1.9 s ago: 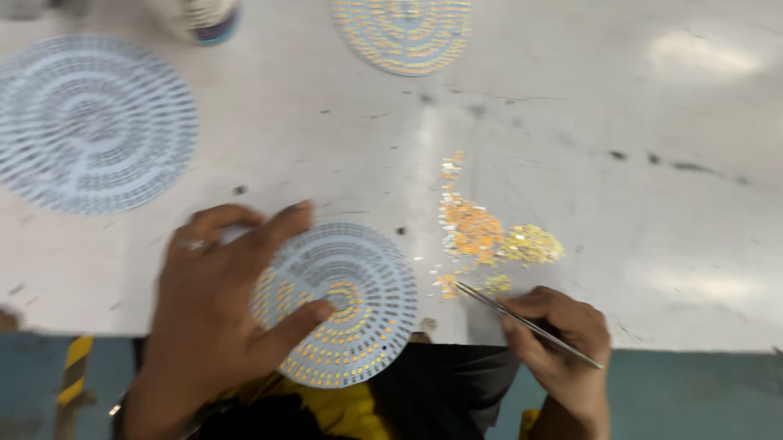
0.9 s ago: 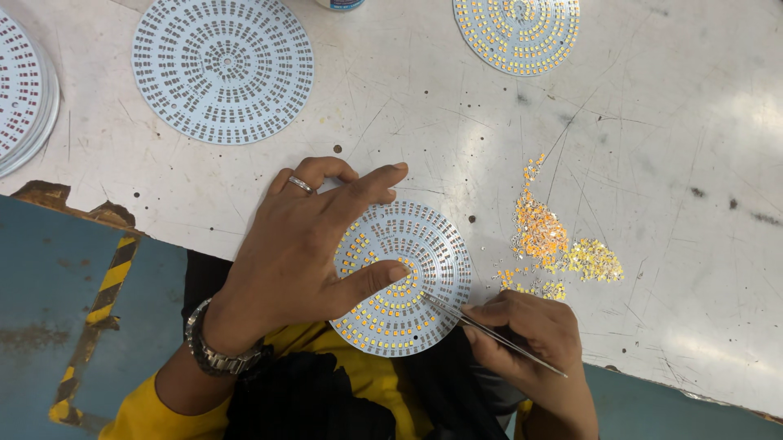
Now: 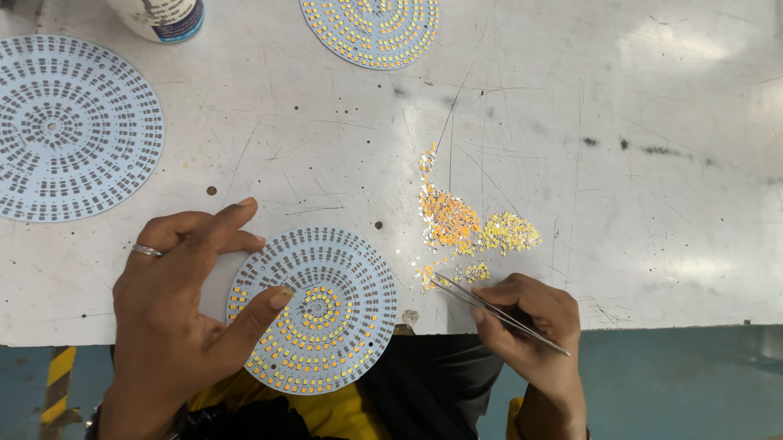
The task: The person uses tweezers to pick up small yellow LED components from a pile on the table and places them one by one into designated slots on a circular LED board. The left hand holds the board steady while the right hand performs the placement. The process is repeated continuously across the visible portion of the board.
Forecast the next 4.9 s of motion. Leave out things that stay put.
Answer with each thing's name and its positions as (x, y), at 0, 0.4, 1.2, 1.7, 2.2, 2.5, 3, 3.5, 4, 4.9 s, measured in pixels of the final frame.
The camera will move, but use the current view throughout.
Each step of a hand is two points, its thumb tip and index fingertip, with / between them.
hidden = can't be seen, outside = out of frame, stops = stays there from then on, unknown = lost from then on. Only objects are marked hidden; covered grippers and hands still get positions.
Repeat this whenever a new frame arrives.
metal tweezers: (502, 314) (504, 321) (445, 318) (445, 321) (501, 312) (525, 320) (499, 329) (494, 328) (491, 342) (492, 332)
round LED board partly filled with yellow LEDs: (313, 308) (314, 308) (313, 307) (317, 307) (327, 293) stops
left hand: (290, 284)/(244, 205) (291, 284)/(244, 206) (315, 295)/(272, 187) (316, 295)/(275, 190) (309, 274)/(263, 190) (293, 275)/(248, 196) (290, 290)/(245, 205) (291, 288)/(246, 207) (302, 285)/(259, 202) (301, 287)/(257, 201)
right hand: (476, 308)/(484, 295) (476, 315)/(485, 302) (418, 324)/(423, 305) (416, 327)/(419, 306) (473, 302)/(484, 290) (503, 306)/(509, 297) (475, 314)/(483, 307) (469, 313)/(480, 307) (463, 318)/(475, 315) (466, 314)/(476, 309)

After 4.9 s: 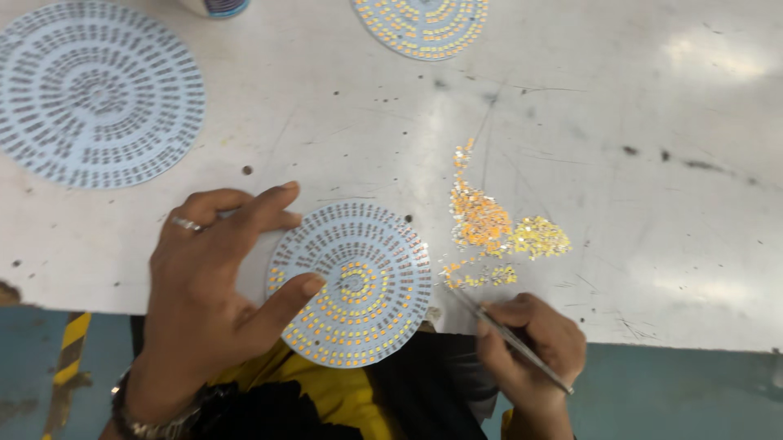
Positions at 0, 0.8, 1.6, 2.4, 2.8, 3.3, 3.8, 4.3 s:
metal tweezers: (509, 337) (513, 325) (513, 328) (515, 327) (472, 319) (472, 326) (536, 339) (524, 332)
left hand: (323, 276)/(288, 185) (317, 274)/(280, 192) (320, 273)/(283, 191) (324, 271)/(288, 187) (334, 271)/(293, 182) (336, 271)/(295, 183) (313, 266)/(279, 186) (302, 269)/(265, 197)
right hand: (483, 317)/(493, 313) (489, 309)/(500, 300) (487, 313)/(498, 303) (489, 311)/(496, 298) (445, 321)/(451, 302) (446, 324)/(456, 308) (510, 321)/(520, 319) (502, 314)/(510, 306)

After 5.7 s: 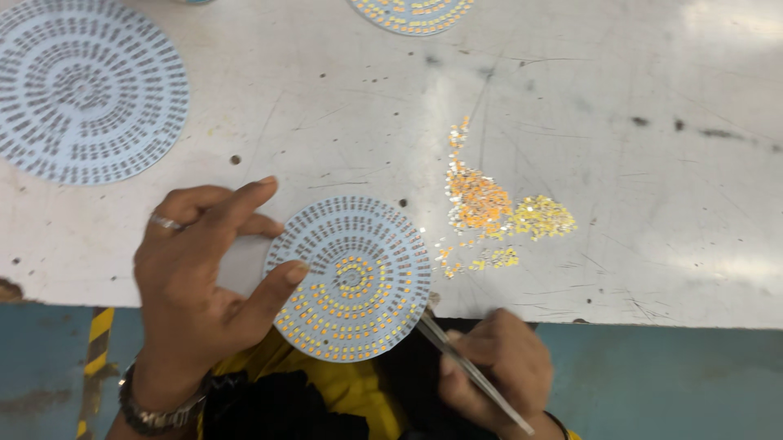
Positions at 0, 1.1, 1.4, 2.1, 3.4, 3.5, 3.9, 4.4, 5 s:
metal tweezers: (475, 373) (510, 335) (497, 335) (504, 348) (536, 299) (538, 291) (547, 261) (565, 268) (527, 307)
round LED board partly filled with yellow LEDs: (347, 277) (347, 279) (345, 279) (349, 276) (361, 262) (359, 258) (356, 242) (349, 228) (337, 241)
left hand: (307, 254)/(266, 179) (305, 256)/(260, 188) (305, 257)/(260, 188) (311, 255)/(268, 182) (326, 234)/(283, 167) (322, 227)/(276, 162) (311, 218)/(262, 155) (299, 221)/(245, 151) (290, 240)/(234, 172)
right hand: (441, 350)/(459, 345) (482, 312)/(498, 306) (470, 318)/(488, 308) (472, 319)/(489, 316) (566, 304)/(541, 308) (566, 301)/(538, 294) (579, 270)/(552, 274) (575, 277)/(555, 263) (501, 291)/(513, 286)

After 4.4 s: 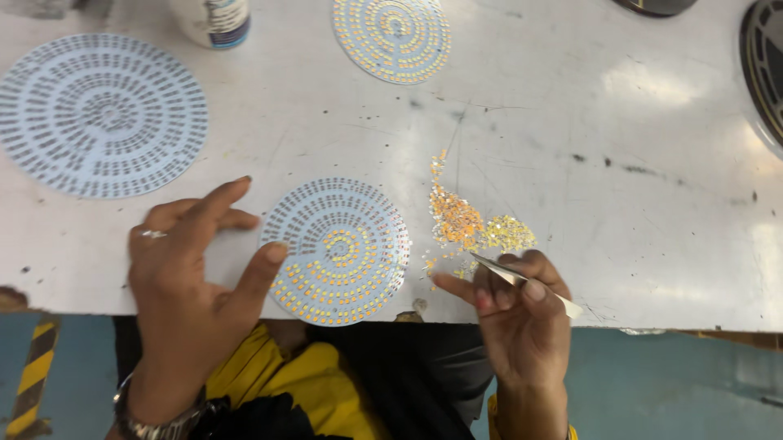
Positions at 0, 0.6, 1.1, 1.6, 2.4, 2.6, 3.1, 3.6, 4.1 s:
metal tweezers: (524, 284) (494, 324) (491, 327) (456, 366) (495, 360) (482, 354) (486, 352) (456, 349) (484, 338)
round LED board partly filled with yellow LEDs: (335, 251) (323, 264) (325, 266) (335, 262) stops
left hand: (289, 244)/(243, 180) (280, 262)/(229, 199) (287, 265)/(232, 201) (305, 269)/(256, 195) (297, 264)/(245, 194) (292, 267)/(241, 198) (296, 263)/(248, 195) (303, 265)/(254, 194) (297, 268)/(250, 198)
right hand: (532, 291)/(516, 280) (471, 310)/(481, 306) (469, 312)/(480, 308) (430, 348)/(444, 342) (469, 343)/(480, 337) (457, 344)/(470, 332) (458, 342)/(470, 333) (428, 343)/(437, 327) (458, 327)/(468, 316)

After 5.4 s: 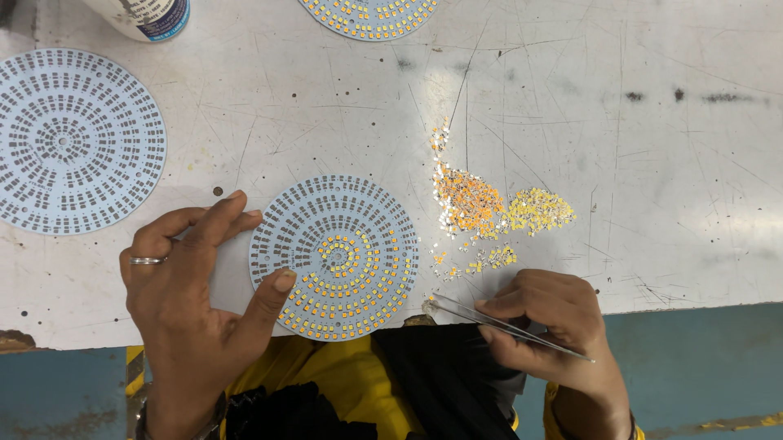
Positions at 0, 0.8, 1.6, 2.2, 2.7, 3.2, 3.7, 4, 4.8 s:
metal tweezers: (513, 329) (509, 327) (512, 325) (489, 325) (541, 313) (524, 314) (524, 311) (501, 319) (535, 313)
left hand: (299, 266)/(235, 198) (300, 266)/(238, 198) (307, 268)/(243, 195) (309, 268)/(245, 195) (300, 271)/(241, 203) (294, 271)/(232, 203) (296, 269)/(237, 202) (307, 274)/(250, 199) (309, 276)/(251, 199)
right hand: (485, 329)/(491, 310) (481, 328)/(488, 306) (480, 317)/(491, 308) (458, 322)/(467, 304) (509, 303)/(521, 292) (494, 305)/(504, 289) (495, 307)/(506, 291) (476, 314)/(480, 300) (506, 305)/(513, 290)

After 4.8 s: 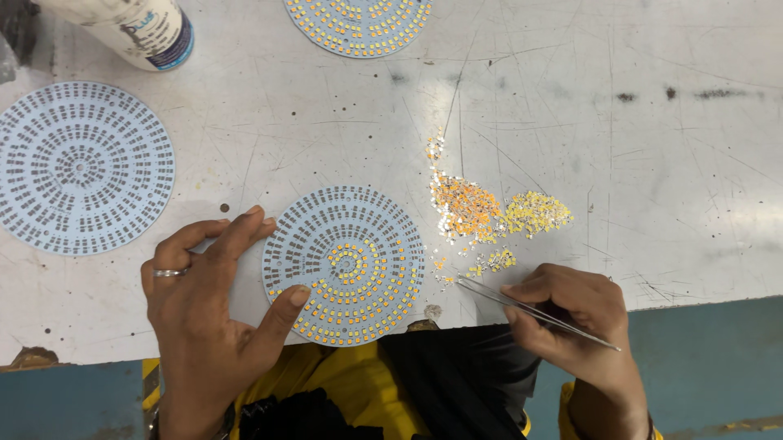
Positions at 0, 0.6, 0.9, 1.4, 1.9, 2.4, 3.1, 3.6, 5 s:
metal tweezers: (538, 314) (526, 313) (523, 299) (512, 298) (517, 308) (502, 313) (524, 308) (525, 309) (507, 304)
right hand: (508, 307)/(515, 292) (497, 310)/(505, 289) (497, 295)/(505, 278) (485, 299)/(493, 277) (486, 304)/(493, 291) (477, 315)/(481, 299) (496, 306)/(499, 290) (494, 305)/(501, 289) (484, 309)/(484, 292)

